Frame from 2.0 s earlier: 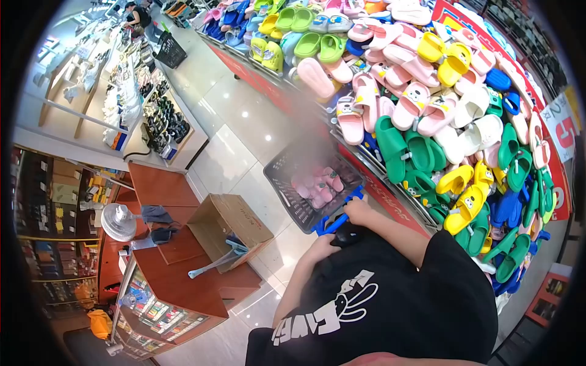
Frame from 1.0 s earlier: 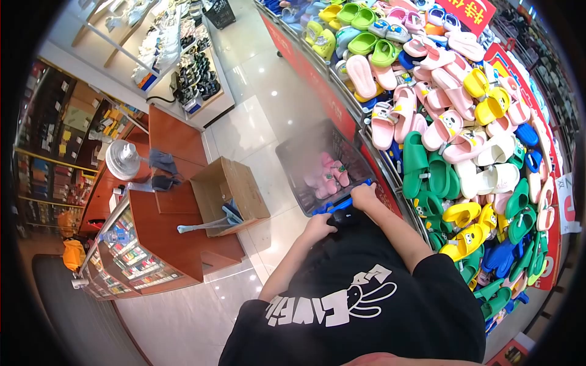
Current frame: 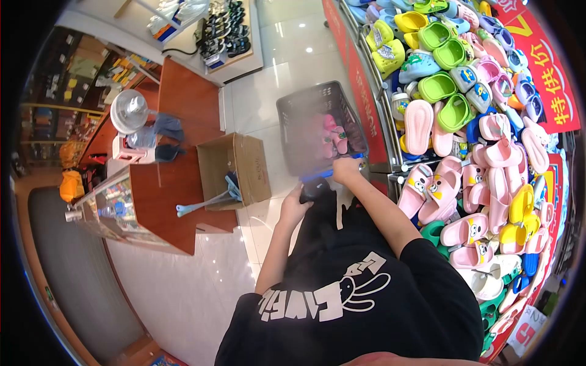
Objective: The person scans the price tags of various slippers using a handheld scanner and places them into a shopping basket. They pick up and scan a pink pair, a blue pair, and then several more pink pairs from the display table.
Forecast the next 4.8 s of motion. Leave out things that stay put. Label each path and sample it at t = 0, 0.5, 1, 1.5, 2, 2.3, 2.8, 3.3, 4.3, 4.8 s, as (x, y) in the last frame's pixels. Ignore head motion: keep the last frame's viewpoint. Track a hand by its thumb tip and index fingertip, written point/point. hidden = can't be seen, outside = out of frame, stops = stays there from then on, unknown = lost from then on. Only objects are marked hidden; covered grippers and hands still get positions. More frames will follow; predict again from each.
black shopping basket with blue handle: (320, 130) (314, 106) (313, 75) (309, 50) (316, 45) stops
black handheld barcode scanner: (315, 190) (294, 141) (286, 97) (296, 59) (345, 36) (365, 43) (404, 54) (440, 63) (446, 65) (432, 54)
pair of pink clogs with cartoon eyes: (493, 81) (493, 81) (493, 81) (493, 81) (493, 81) (493, 81) (493, 81) (493, 81) (492, 77) (473, 66)
left hand: (311, 203)/(302, 182) (286, 153)/(288, 140) (280, 107)/(279, 91) (293, 67)/(288, 55) (334, 39)/(338, 36) (353, 45)/(363, 44) (394, 52)/(399, 51) (431, 60)/(435, 59) (436, 64)/(441, 62) (422, 54)/(426, 53)
right hand: (339, 175)/(339, 170) (324, 139)/(327, 136) (307, 92)/(314, 90) (314, 39)/(314, 32) (374, 94)/(376, 95) (377, 109)/(372, 113) (412, 75)/(405, 79) (461, 87)/(456, 87) (496, 77)/(502, 84) (481, 66)/(486, 75)

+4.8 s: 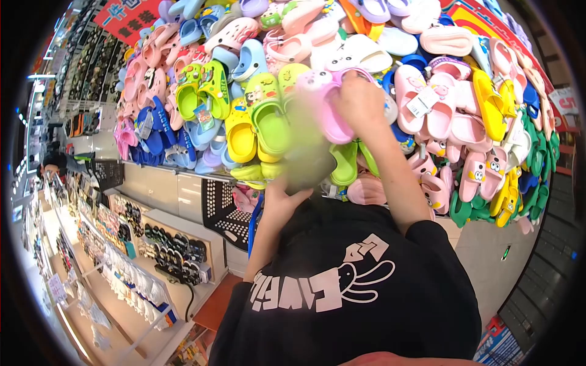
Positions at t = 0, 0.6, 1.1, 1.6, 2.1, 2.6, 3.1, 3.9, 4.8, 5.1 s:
black handheld barcode scanner: (309, 169) (316, 170) (315, 174) (325, 172) (325, 168) (321, 165) (321, 166) (312, 175) (350, 141) (347, 121)
pair of pink clogs with cartoon eyes: (333, 101) (338, 95) (333, 98) (332, 91) (340, 78) (344, 46) stops
pair of grey clogs with blue cartoon figures: (386, 108) (386, 108) (386, 108) (386, 108) (386, 108) (386, 108) (374, 97) (378, 122) (363, 103) (368, 93)
left hand: (309, 192)/(304, 176) (314, 191)/(309, 172) (313, 195)/(306, 175) (323, 193)/(317, 172) (322, 189)/(317, 171) (319, 186)/(313, 169) (319, 186)/(313, 169) (311, 195)/(306, 178) (334, 166)/(338, 144) (329, 147)/(334, 126)
right hand: (339, 90)/(351, 84) (388, 97)/(392, 91) (364, 71)/(374, 68) (331, 96)/(344, 97) (349, 66)/(357, 65) (360, 61)/(365, 49) (345, 104)/(352, 99) (399, 100)/(389, 105) (363, 112)/(367, 108) (354, 109)/(361, 105)

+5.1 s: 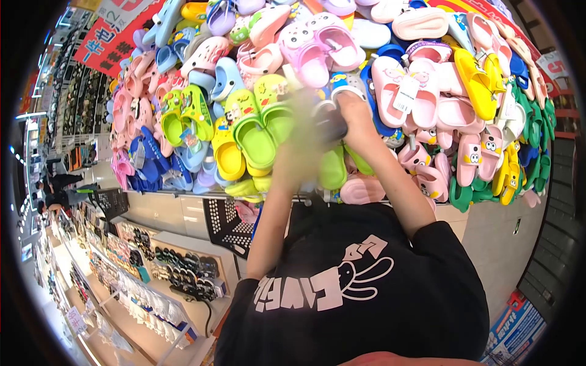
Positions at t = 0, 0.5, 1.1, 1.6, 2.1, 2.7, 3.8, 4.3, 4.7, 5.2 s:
black handheld barcode scanner: (326, 126) (334, 133) (317, 158) (316, 150) (315, 129) (311, 124) (311, 122) (303, 139) (305, 117) (319, 93)
pair of grey clogs with blue cartoon figures: (341, 95) (336, 97) (340, 110) stops
left hand: (312, 155)/(315, 132) (334, 156)/(330, 131) (319, 183)/(313, 161) (319, 175)/(315, 155) (317, 153)/(318, 139) (314, 149)/(315, 141) (315, 144)/(314, 137) (309, 164)/(307, 153) (311, 140)/(300, 126) (329, 119)/(317, 105)
right hand: (332, 113)/(338, 107) (360, 90)/(356, 89) (344, 45)/(339, 30) (354, 46)/(358, 42) (356, 72)/(354, 66) (337, 81)/(334, 78) (314, 46)/(330, 50) (322, 48)/(327, 50) (332, 60)/(335, 61) (336, 59)/(337, 59)

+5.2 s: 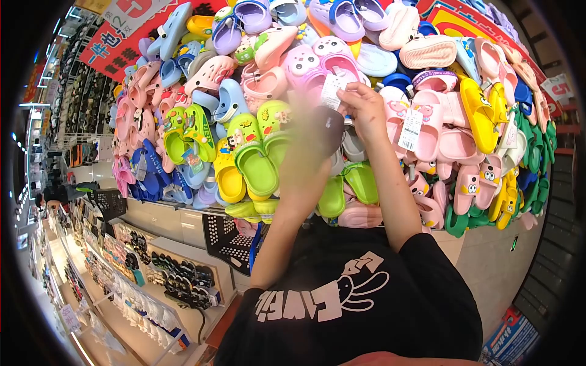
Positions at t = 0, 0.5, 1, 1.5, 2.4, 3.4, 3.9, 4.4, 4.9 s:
black shopping basket with blue handle: (231, 241) (231, 241) (231, 241) (231, 241) (231, 241) (231, 241) (231, 241) (223, 250) (217, 268)
black handheld barcode scanner: (322, 131) (327, 132) (304, 199) (290, 248) (243, 294) (247, 289) (247, 288) (236, 280) (249, 290)
pair of pink clogs with cartoon eyes: (323, 70) (323, 70) (320, 72) (324, 64) (234, 269) (250, 228) (231, 225) (229, 235) (229, 235)
left hand: (330, 158)/(319, 142) (334, 156)/(325, 139) (307, 219)/(295, 203) (296, 268)/(281, 250) (249, 298)/(244, 290) (243, 295)/(250, 282) (242, 292)/(252, 281) (239, 287)/(242, 283) (249, 289)/(250, 285)
right hand: (341, 92)/(342, 92) (343, 92)/(342, 92) (334, 85)/(343, 74) (331, 64)/(336, 56) (242, 265)/(243, 260) (254, 224)/(258, 220) (237, 222)/(241, 217) (245, 241)/(249, 237) (256, 265)/(256, 258)

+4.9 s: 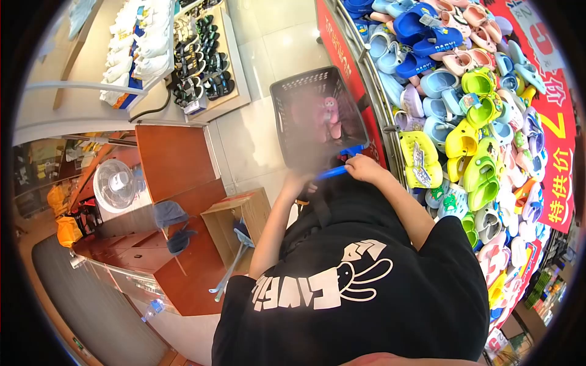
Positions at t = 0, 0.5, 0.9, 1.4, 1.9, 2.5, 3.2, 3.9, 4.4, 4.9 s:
black shopping basket with blue handle: (318, 121) (317, 125) (311, 115) (300, 89) (288, 47) (285, 13) outside outside stops
black handheld barcode scanner: (307, 174) (296, 171) (288, 173) (282, 158) (258, 88) (275, 33) (299, 2) outside (338, 1) outside
left hand: (312, 175)/(314, 172) (302, 179)/(299, 173) (288, 181)/(289, 179) (279, 172)/(281, 172) (261, 98)/(262, 99) (271, 35)/(271, 35) (291, 6)/(291, 7) outside/(326, 1) (328, 0)/(332, 2) outside
right hand: (346, 171)/(349, 167) (346, 171)/(345, 168) (345, 154)/(344, 152) (334, 120)/(332, 119) (311, 76)/(312, 75) (291, 26)/(292, 26) outside outside outside outside

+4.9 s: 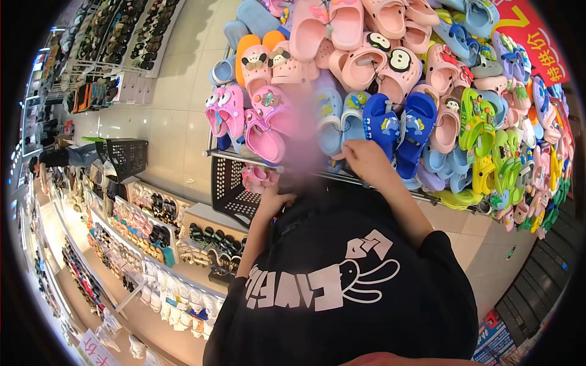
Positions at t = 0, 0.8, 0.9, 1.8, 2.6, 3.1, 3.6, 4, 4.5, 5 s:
black handheld barcode scanner: (297, 178) (334, 177) (338, 177) (347, 173) (337, 178) (338, 176) (329, 170) (338, 161) stops
pair of dark blue cartoon slippers: (400, 126) (400, 126) (400, 126) (398, 127) (409, 122) (416, 104) (390, 95) (391, 97) (394, 94) (390, 91)
left hand: (294, 195)/(292, 190) (329, 192)/(325, 176) (331, 191)/(329, 175) (344, 194)/(342, 174) (334, 197)/(329, 181) (335, 195)/(329, 177) (328, 191)/(322, 173) (334, 179)/(332, 165) stops
right hand: (343, 154)/(344, 149) (385, 169)/(385, 161) (402, 164)/(401, 156) (395, 149)/(405, 143) (410, 134)/(417, 128) (415, 113)/(421, 104) (392, 113)/(393, 107) (403, 102)/(408, 101) (377, 120)/(380, 111) (365, 112)/(379, 86)

